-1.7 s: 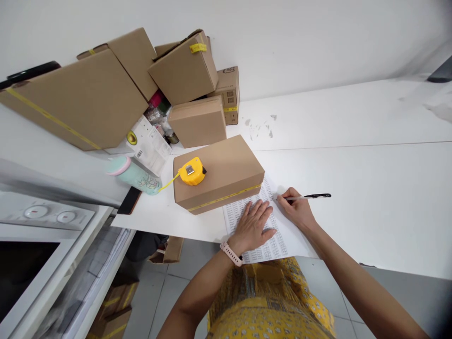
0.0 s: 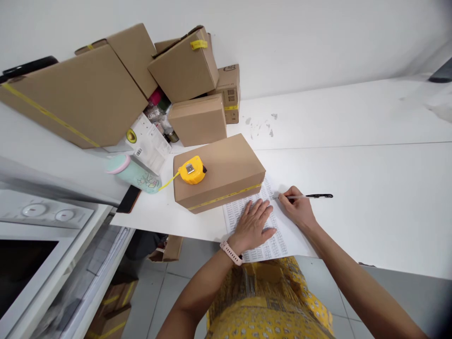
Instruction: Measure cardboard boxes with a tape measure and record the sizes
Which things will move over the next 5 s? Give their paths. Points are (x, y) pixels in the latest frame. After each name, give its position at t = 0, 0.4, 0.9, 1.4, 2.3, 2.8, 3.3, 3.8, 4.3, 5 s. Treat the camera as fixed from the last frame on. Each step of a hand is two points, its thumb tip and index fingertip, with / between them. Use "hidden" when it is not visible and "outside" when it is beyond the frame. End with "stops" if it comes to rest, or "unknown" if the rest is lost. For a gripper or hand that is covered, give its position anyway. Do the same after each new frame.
yellow tape measure: (192, 170) (192, 170) (196, 167) (230, 213) (157, 183) (158, 180) (157, 182) (154, 186) (240, 279) (239, 198)
black pen: (306, 197) (289, 208) (277, 214) stops
left hand: (276, 230)/(273, 208) (256, 224)/(262, 215) (205, 178)/(191, 158) (232, 237)/(225, 194) (149, 181)/(157, 181) (148, 179)/(154, 181) (146, 179)/(154, 182) (145, 193)/(149, 179) (234, 311)/(243, 258) (227, 192)/(233, 195)
right hand: (279, 193)/(285, 199) (289, 198)/(277, 193) (306, 197)/(296, 186) (248, 203)/(247, 218) (246, 140)/(252, 152) (238, 150)/(251, 155) (236, 151)/(250, 156) (241, 143)/(256, 151) (216, 164)/(238, 160) (207, 141)/(211, 145)

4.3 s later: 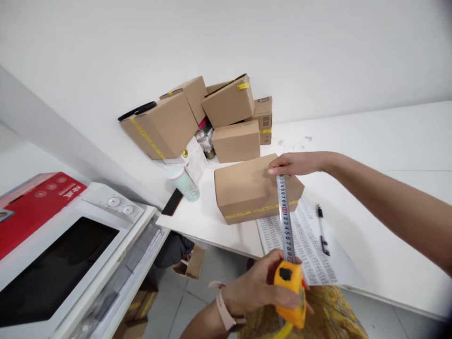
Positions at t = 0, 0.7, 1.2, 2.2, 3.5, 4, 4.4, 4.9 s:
yellow tape measure: (290, 290) (278, 213) (279, 218) (224, 238) (294, 232) (297, 235) (301, 240) (294, 241)
left hand: (298, 303)/(296, 264) (280, 197)/(281, 203) (279, 201)/(282, 208) (229, 234)/(220, 222) (300, 213)/(306, 217) (302, 214)/(306, 218) (304, 220)/(309, 220) (298, 221)/(304, 222)
right hand: (267, 173)/(285, 172) (248, 157)/(250, 161) (248, 159)/(251, 162) (310, 167)/(300, 177) (273, 154)/(269, 158) (269, 160)/(269, 162) stops

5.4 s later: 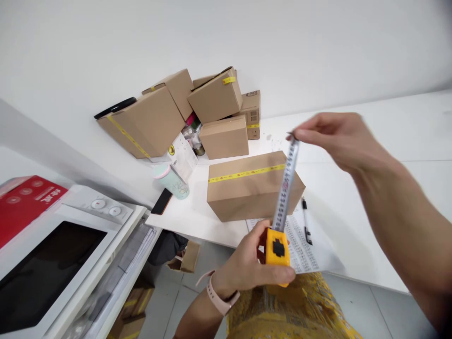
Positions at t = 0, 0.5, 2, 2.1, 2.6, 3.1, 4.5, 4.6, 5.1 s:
yellow tape measure: (278, 252) (266, 232) (227, 232) (217, 229) (273, 206) (242, 173) (237, 168) stops
cardboard box with yellow tape: (254, 186) (254, 186) (254, 186) (254, 186) (262, 196) (230, 176) (227, 173) stops
black pen: (307, 221) (307, 221) (307, 221) (307, 221) (309, 216) (311, 210) (373, 213) (367, 216) (365, 220)
printed paper sheet: (295, 239) (295, 239) (295, 239) (295, 239) (295, 239) (295, 239) (300, 228) stops
left hand: (296, 275)/(279, 221) (281, 246)/(262, 199) (236, 236)/(232, 226) (232, 228)/(224, 218) (293, 230)/(292, 205) (257, 183)/(253, 168) (309, 244)/(312, 223) (317, 249)/(320, 225) (321, 250)/(321, 226)
right hand: (289, 141)/(290, 143) (321, 217)/(319, 223) (319, 222)/(310, 215) (318, 222)/(310, 215) (309, 221)/(307, 218) (307, 220)/(304, 217) (353, 204)/(353, 209) (363, 202)/(346, 209) (328, 209)/(330, 211)

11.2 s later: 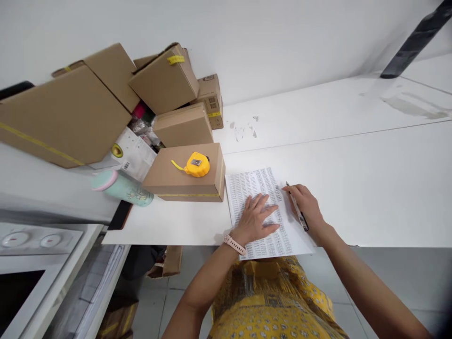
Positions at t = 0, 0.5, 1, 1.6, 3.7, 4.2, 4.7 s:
yellow tape measure: (198, 165) (198, 165) (199, 168) (275, 168) (228, 295) (171, 186) (179, 180)
cardboard box with yellow tape: (186, 173) (186, 173) (181, 171) (244, 176) (244, 185) stops
black pen: (297, 207) (284, 231) stops
left hand: (279, 226)/(277, 207) (147, 189)/(133, 186) (151, 186)/(139, 182) (216, 212)/(199, 198) (243, 335)/(225, 261) (180, 185)/(174, 179) (187, 180)/(182, 174)
right hand: (290, 197)/(283, 191) (254, 182)/(251, 168) (193, 169)/(202, 152) (272, 167)/(276, 160) (272, 301)/(272, 293) (307, 139)/(300, 146) (291, 148)/(285, 154)

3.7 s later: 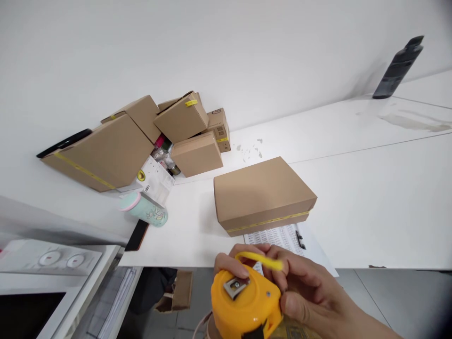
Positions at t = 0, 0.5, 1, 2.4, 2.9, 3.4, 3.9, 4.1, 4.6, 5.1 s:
yellow tape measure: (246, 301) (189, 203) (195, 198) (195, 201) (201, 224) (252, 247) (290, 248) (285, 248) (269, 250) (262, 248)
left hand: (262, 333)/(242, 268) (197, 202)/(191, 197) (202, 198)/(197, 193) (201, 201)/(196, 196) (216, 227)/(196, 219) (267, 270)/(244, 230) (322, 283)/(274, 231) (316, 279)/(271, 233) (290, 273)/(257, 234) (287, 276)/(254, 232)
right hand: (285, 298)/(286, 298) (307, 159)/(302, 165) (294, 166)/(290, 172) (283, 172)/(288, 175) (279, 151)/(283, 156) (241, 162)/(244, 166) (235, 162)/(237, 166) (236, 165)/(238, 168) stops

